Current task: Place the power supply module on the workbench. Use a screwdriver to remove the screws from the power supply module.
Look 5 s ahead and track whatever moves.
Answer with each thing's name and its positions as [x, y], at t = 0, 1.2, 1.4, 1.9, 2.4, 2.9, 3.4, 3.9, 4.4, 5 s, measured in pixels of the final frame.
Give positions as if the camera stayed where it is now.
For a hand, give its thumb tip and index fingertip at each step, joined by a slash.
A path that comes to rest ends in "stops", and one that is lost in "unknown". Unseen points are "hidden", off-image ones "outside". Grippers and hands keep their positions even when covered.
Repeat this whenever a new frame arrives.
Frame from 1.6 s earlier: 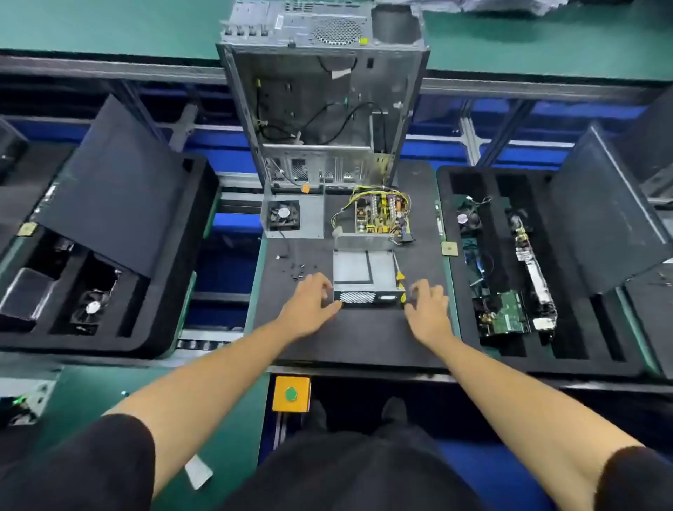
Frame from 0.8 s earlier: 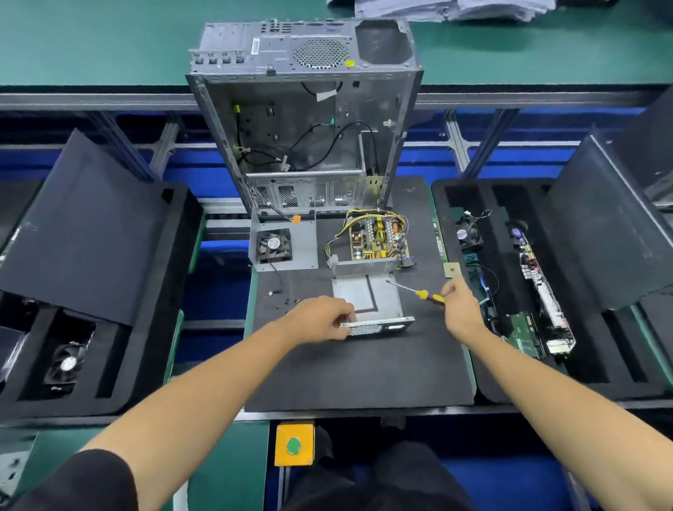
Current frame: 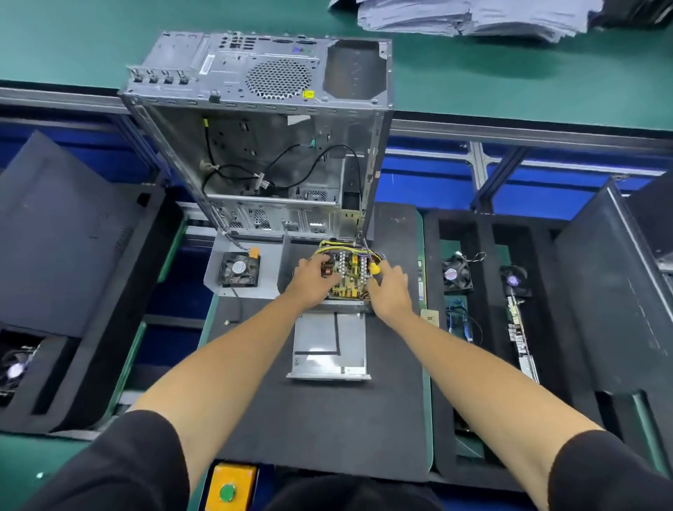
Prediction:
yellow-handled screwdriver: [374, 268] [385, 250] [393, 253] [407, 267] [391, 282] [373, 284] [356, 290] [350, 292] [344, 295] [345, 294]
silver metal power supply tray: [330, 341] [330, 342] [330, 339] [329, 322] [334, 325] [340, 324] [341, 335] stops
power supply circuit board with yellow wires: [348, 275] [373, 273] [379, 275] [389, 293] [376, 309] [358, 310] [344, 314] [339, 316] stops
left hand: [340, 274]/[328, 258] [341, 303]/[336, 300] [336, 301]/[331, 302] [329, 282]/[322, 287] [340, 279]/[335, 285] [341, 277]/[329, 278] [347, 331]/[335, 280] [341, 325]/[333, 287] [337, 332]/[331, 301] [333, 328]/[329, 301]
right hand: [372, 279]/[376, 279] [396, 267]/[398, 263] [403, 270]/[405, 267] [416, 282]/[418, 281] [403, 299]/[406, 299] [383, 299]/[386, 297] [363, 304]/[369, 302] [357, 306]/[363, 303] [353, 310]/[358, 308] [352, 309]/[357, 306]

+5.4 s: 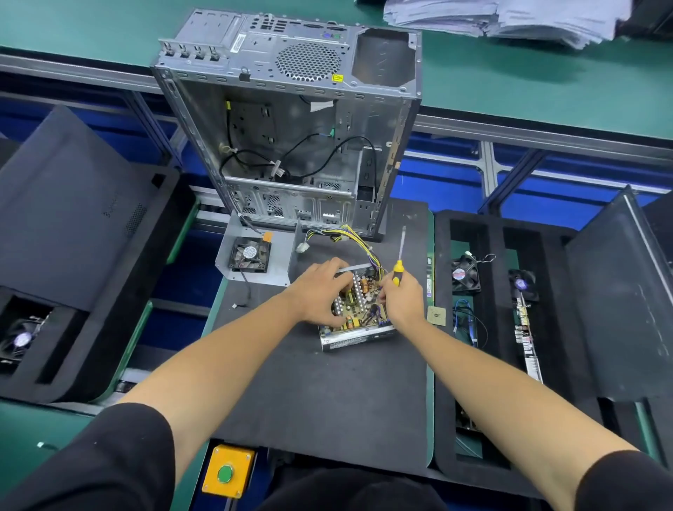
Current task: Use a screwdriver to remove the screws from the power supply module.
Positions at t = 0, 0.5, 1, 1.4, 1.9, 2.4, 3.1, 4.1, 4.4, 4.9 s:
yellow-handled screwdriver: [399, 268] [401, 282] [402, 290] [402, 277] [386, 259] [404, 248] [356, 264] [317, 282] [315, 287] [307, 298]
silver metal power supply tray: [351, 325] [355, 323] [349, 334] [349, 336] stops
power supply circuit board with yellow wires: [355, 306] [359, 306] [356, 317] stops
left hand: [345, 322]/[342, 289] [351, 332]/[359, 274] [344, 347]/[363, 289] [344, 349]/[363, 288] [342, 349]/[362, 282] [344, 347]/[361, 278] [333, 330]/[325, 283] [235, 326]/[235, 322] [239, 319]/[236, 320] [269, 305]/[264, 305]
right hand: [390, 279]/[385, 288] [400, 300]/[392, 299] [401, 307]/[394, 308] [398, 290]/[393, 286] [386, 275]/[384, 268] [394, 270]/[396, 264] [366, 276]/[369, 264] [334, 292]/[335, 284] [333, 295]/[333, 288] [327, 301]/[322, 295]

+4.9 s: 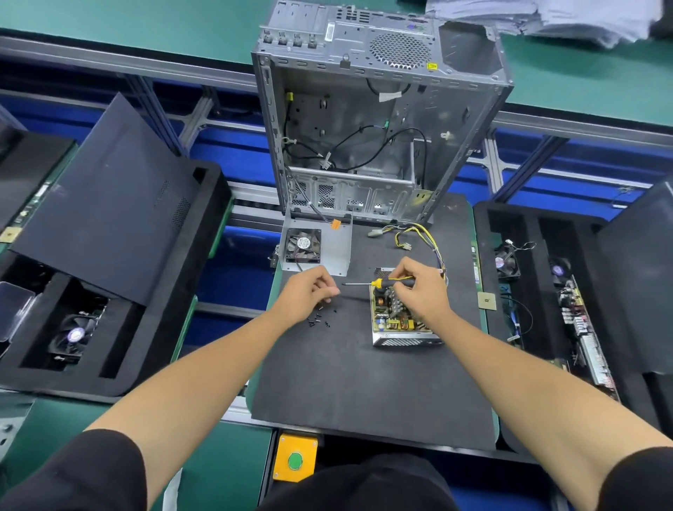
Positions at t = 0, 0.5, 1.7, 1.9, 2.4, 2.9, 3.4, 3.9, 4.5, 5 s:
yellow-handled screwdriver: [377, 282] [385, 277] [395, 281] [393, 283] [391, 275] [384, 266] stops
small black screw: [340, 284] [353, 281] [364, 294] [362, 297] [367, 287] [369, 281] [371, 284] hidden hidden hidden
left hand: [333, 292]/[330, 292] [349, 284]/[346, 284] [356, 297]/[358, 294] [356, 298]/[358, 295] [360, 291]/[361, 289] [360, 281]/[363, 280] [364, 286]/[368, 283] [384, 299]/[376, 297] [386, 318]/[388, 308] [384, 327]/[385, 303]
right hand: [399, 285]/[392, 280] [411, 277]/[402, 276] [416, 272]/[409, 273] [414, 274]/[408, 275] [408, 264]/[406, 268] [390, 262]/[394, 258] [398, 256]/[400, 255] [397, 256]/[400, 253] [393, 258]/[399, 254] [393, 260]/[398, 257]

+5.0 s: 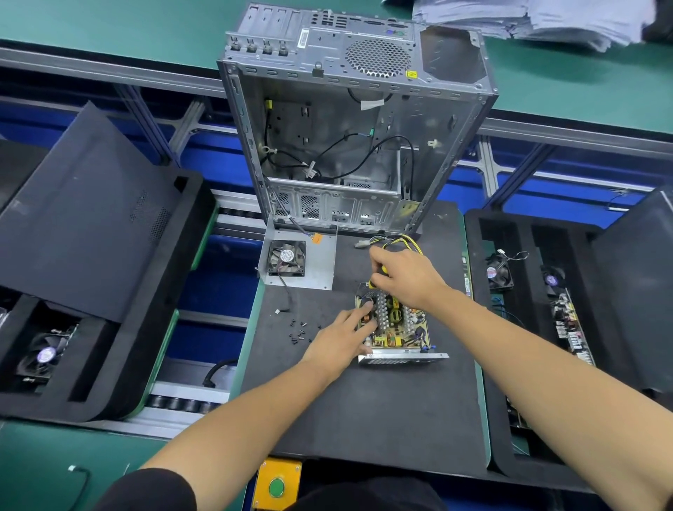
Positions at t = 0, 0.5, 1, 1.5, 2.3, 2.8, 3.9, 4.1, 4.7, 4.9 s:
left hand: [370, 345]/[371, 319] [370, 346]/[370, 321] [371, 346]/[371, 322] [372, 346]/[371, 321] [370, 347]/[371, 322] [370, 346]/[372, 320] [363, 347]/[372, 319] [363, 333]/[358, 306] [361, 295]/[356, 295] [368, 294]/[363, 289]
right hand: [377, 275]/[383, 272] [375, 276]/[381, 273] [376, 276]/[382, 273] [372, 278]/[378, 275] [369, 278]/[375, 276] [367, 277]/[373, 275] [364, 283]/[367, 275] [367, 283]/[369, 276] [361, 278]/[371, 272] [363, 278]/[373, 273]

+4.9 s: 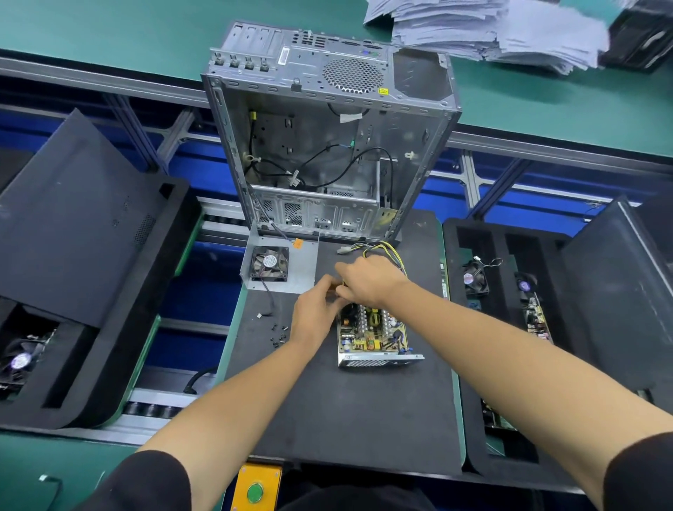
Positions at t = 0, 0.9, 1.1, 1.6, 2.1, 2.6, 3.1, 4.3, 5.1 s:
right hand: [342, 282]/[351, 277] [342, 286]/[345, 274] [347, 285]/[340, 274] [342, 285]/[353, 277] [340, 289]/[347, 272] [342, 281]/[346, 271] [334, 276]/[351, 272] [335, 278]/[349, 271] [346, 281]/[337, 270]

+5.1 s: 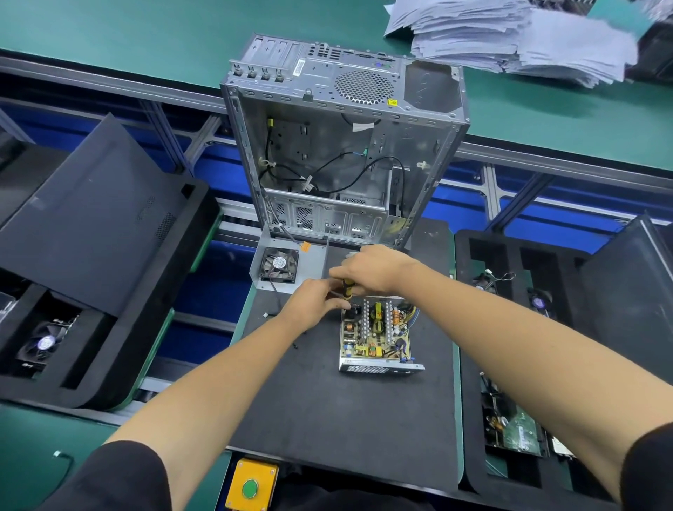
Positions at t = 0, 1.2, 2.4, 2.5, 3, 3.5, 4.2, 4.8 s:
left hand: [349, 304]/[344, 291] [348, 300]/[343, 289] [343, 299]/[346, 289] [341, 297]/[344, 290] [341, 298]/[342, 292] [342, 300]/[351, 284] [337, 298]/[341, 295] [346, 303]/[345, 295]
right hand: [350, 287]/[342, 275] [344, 282]/[345, 272] [337, 282]/[346, 278] [336, 287]/[348, 274] [341, 285]/[333, 277] [342, 286]/[337, 276] [335, 287]/[351, 282] [341, 278]/[358, 280]

